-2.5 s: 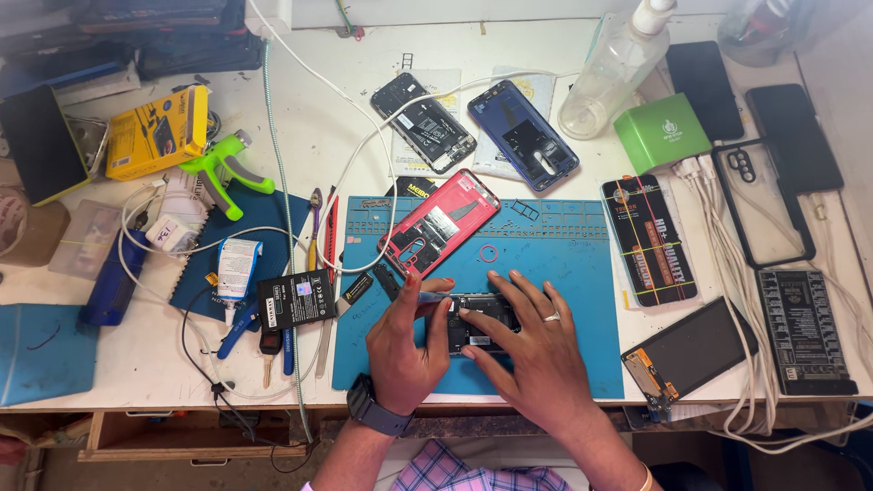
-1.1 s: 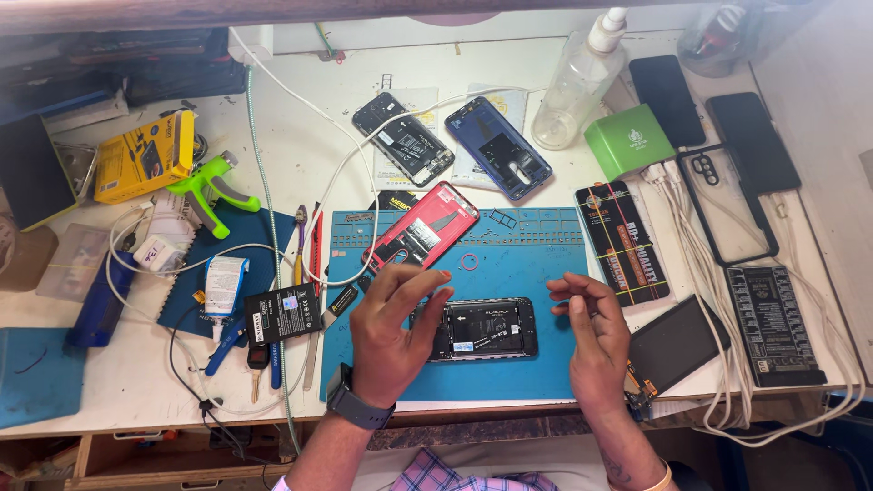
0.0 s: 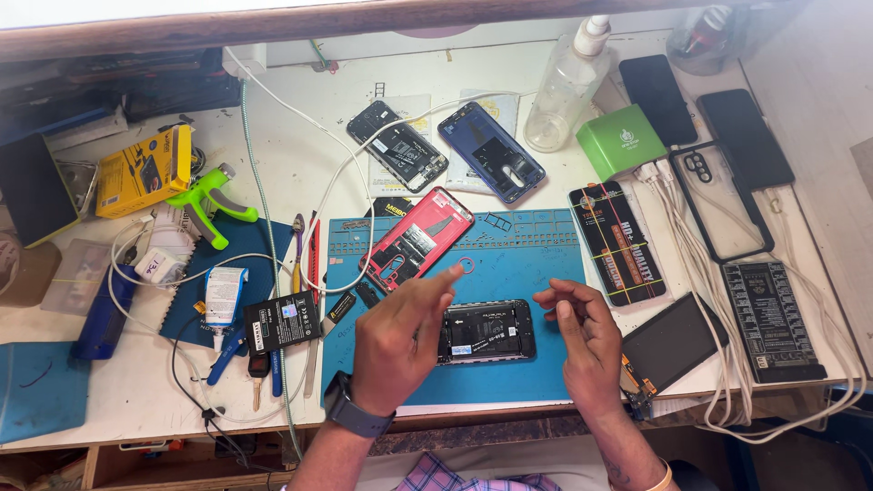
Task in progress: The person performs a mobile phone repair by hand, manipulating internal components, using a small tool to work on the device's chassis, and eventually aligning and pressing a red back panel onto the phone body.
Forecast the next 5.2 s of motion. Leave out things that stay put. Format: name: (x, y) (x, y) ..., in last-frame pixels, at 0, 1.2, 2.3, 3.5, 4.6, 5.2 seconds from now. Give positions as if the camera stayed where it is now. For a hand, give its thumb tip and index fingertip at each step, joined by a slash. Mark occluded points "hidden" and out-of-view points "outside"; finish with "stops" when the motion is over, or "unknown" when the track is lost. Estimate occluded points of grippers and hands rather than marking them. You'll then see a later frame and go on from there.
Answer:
left hand: (449, 302)/(458, 271) (456, 305)/(464, 282) (388, 334)/(383, 310) (374, 355)/(367, 326) stops
right hand: (564, 305)/(554, 283) (566, 307)/(557, 286) (503, 267)/(503, 257) (503, 263)/(504, 255) (501, 262)/(512, 255) (506, 260)/(513, 256)

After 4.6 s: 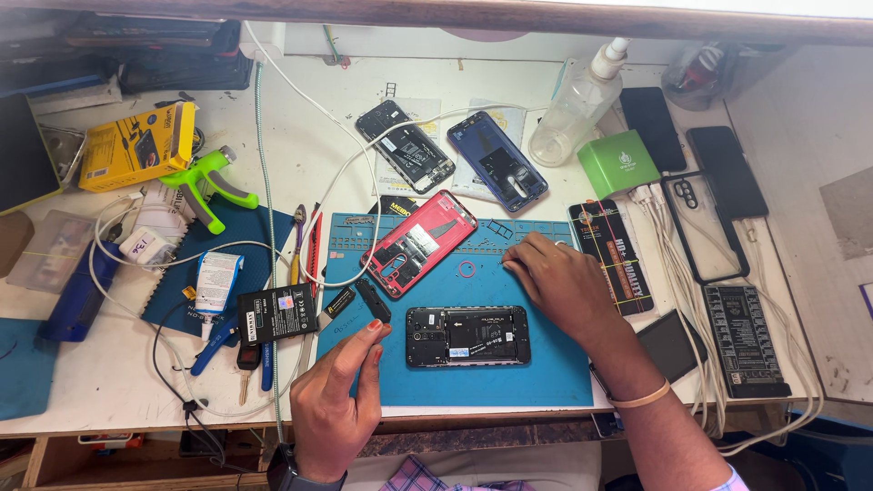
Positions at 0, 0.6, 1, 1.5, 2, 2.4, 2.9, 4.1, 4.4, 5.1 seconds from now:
small light-blue screwdriver: hidden hidden hidden (365, 349) (413, 392) (424, 397) (407, 378) (508, 307) (509, 307) hidden
left hand: (376, 350)/(370, 323) (375, 352)/(369, 323) (376, 349)/(369, 323) (374, 353)/(357, 314) (432, 395)/(360, 355) (441, 401)/(384, 364) (414, 378)/(357, 334) (519, 317)/(498, 266) (518, 317)/(497, 268) (545, 326)/(576, 299)
right hand: (505, 266)/(515, 261) (508, 265)/(516, 262) (502, 266)/(505, 258) (537, 288)/(543, 285) (507, 371)/(514, 369) (500, 371)/(506, 369) (487, 392)/(513, 397) (544, 344)/(540, 331) (546, 345)/(543, 331) (548, 346)/(549, 339)

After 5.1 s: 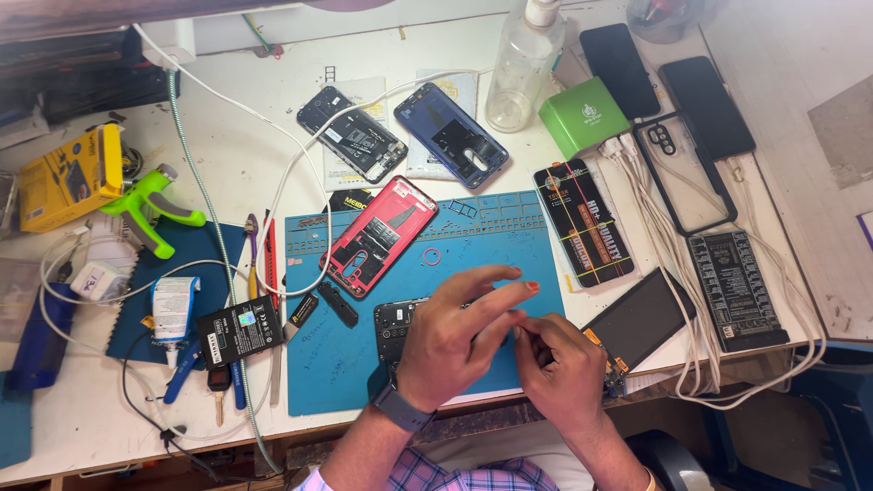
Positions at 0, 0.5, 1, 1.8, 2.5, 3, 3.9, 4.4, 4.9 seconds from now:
left hand: (502, 315)/(525, 284) (513, 304)/(553, 268) (519, 304)/(544, 278) (503, 307)/(541, 269) (507, 305)/(542, 273) (518, 308)/(551, 273) (512, 327)/(562, 302) (403, 292)/(385, 254) (398, 233)/(379, 192)

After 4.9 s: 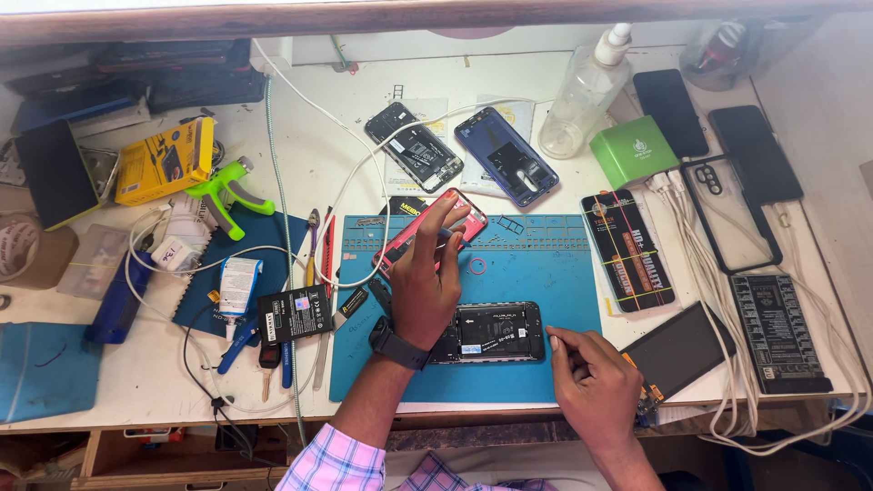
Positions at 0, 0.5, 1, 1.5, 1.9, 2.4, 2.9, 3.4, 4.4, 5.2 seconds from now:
small light-blue screwdriver: (447, 235) (444, 292) (490, 335) (502, 348) (504, 353) hidden hidden hidden hidden hidden
left hand: (456, 236)/(446, 195) (451, 293)/(407, 244) (503, 344)/(474, 290) (516, 355)/(498, 316) (519, 359)/(503, 322) (546, 361)/(568, 330) (563, 371)/(636, 354) (553, 347)/(588, 315) (573, 361)/(605, 332) (570, 361)/(619, 332)
right hand: (556, 341)/(550, 326) (560, 337)/(553, 325) (560, 336)/(553, 325) (559, 336)/(552, 325) (558, 338)/(551, 327) (564, 339)/(560, 328) (564, 349)/(563, 340) (564, 341)/(565, 335) (569, 353)/(565, 339) (565, 348)/(569, 342)

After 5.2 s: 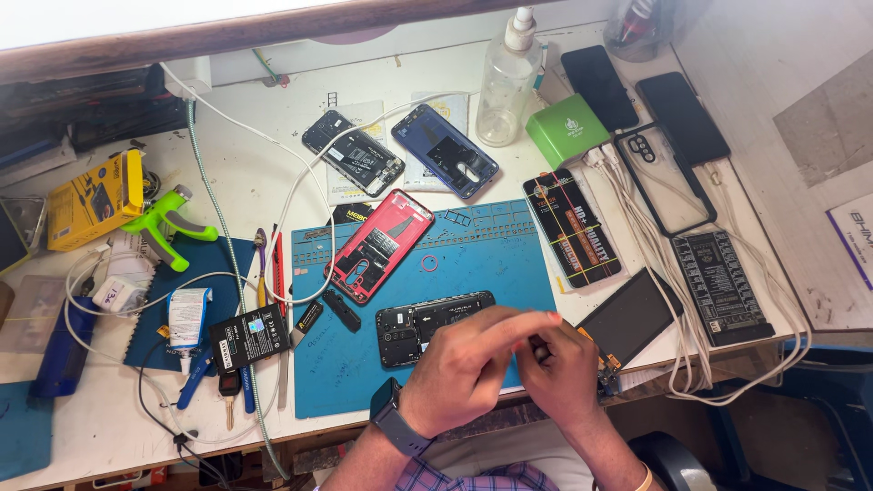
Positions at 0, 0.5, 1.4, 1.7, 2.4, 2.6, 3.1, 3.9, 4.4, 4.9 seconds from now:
small light-blue screwdriver: hidden hidden hidden hidden hidden hidden (332, 201) (312, 302) (323, 326) (329, 322)
left hand: (514, 348)/(549, 312) (505, 344)/(544, 312) (514, 345)/(550, 316) (506, 348)/(545, 317) (506, 358)/(555, 332) (500, 351)/(536, 313) (337, 205)/(286, 156) (326, 302)/(241, 273) (342, 322)/(264, 297) (350, 321)/(271, 292)
right hand: (521, 335)/(524, 328) (518, 333)/(519, 325) (520, 338)/(515, 323) (523, 336)/(526, 333) (523, 349)/(513, 327) (514, 338)/(519, 334) (509, 329)/(501, 318) (562, 328)/(557, 307) (585, 312)/(584, 292) (592, 306)/(591, 288)

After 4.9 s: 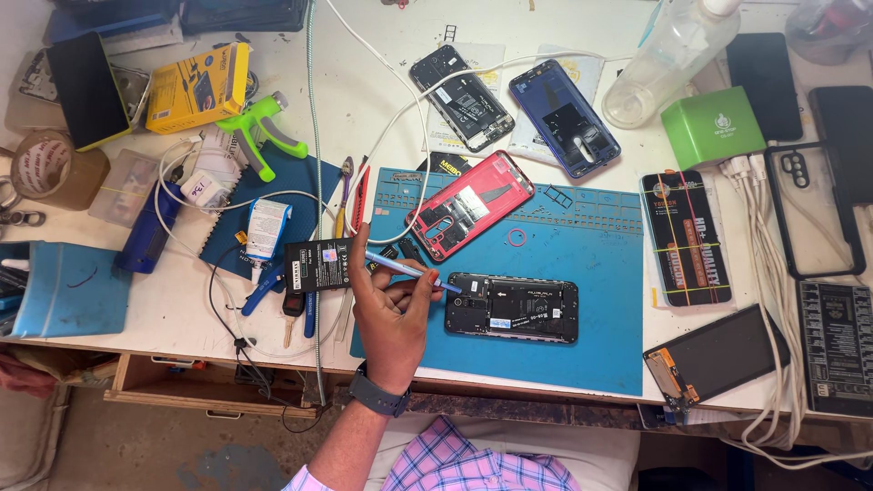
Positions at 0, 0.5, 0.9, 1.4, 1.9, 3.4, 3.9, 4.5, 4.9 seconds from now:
left hand: (431, 276)/(363, 226) (430, 276)/(365, 226) (426, 283)/(364, 231) (429, 286)/(365, 236) (463, 310)/(480, 286) (469, 309)/(492, 273) (466, 303)/(466, 265) (465, 312)/(492, 279) (478, 300)/(487, 274)
right hand: (691, 331)/(697, 313) (692, 326)/(699, 309) (734, 317)/(748, 299) (566, 306)/(562, 292) (574, 309)/(570, 294) (575, 310)/(570, 298) (576, 310)/(571, 297) (578, 310)/(573, 297) (626, 305)/(617, 290)

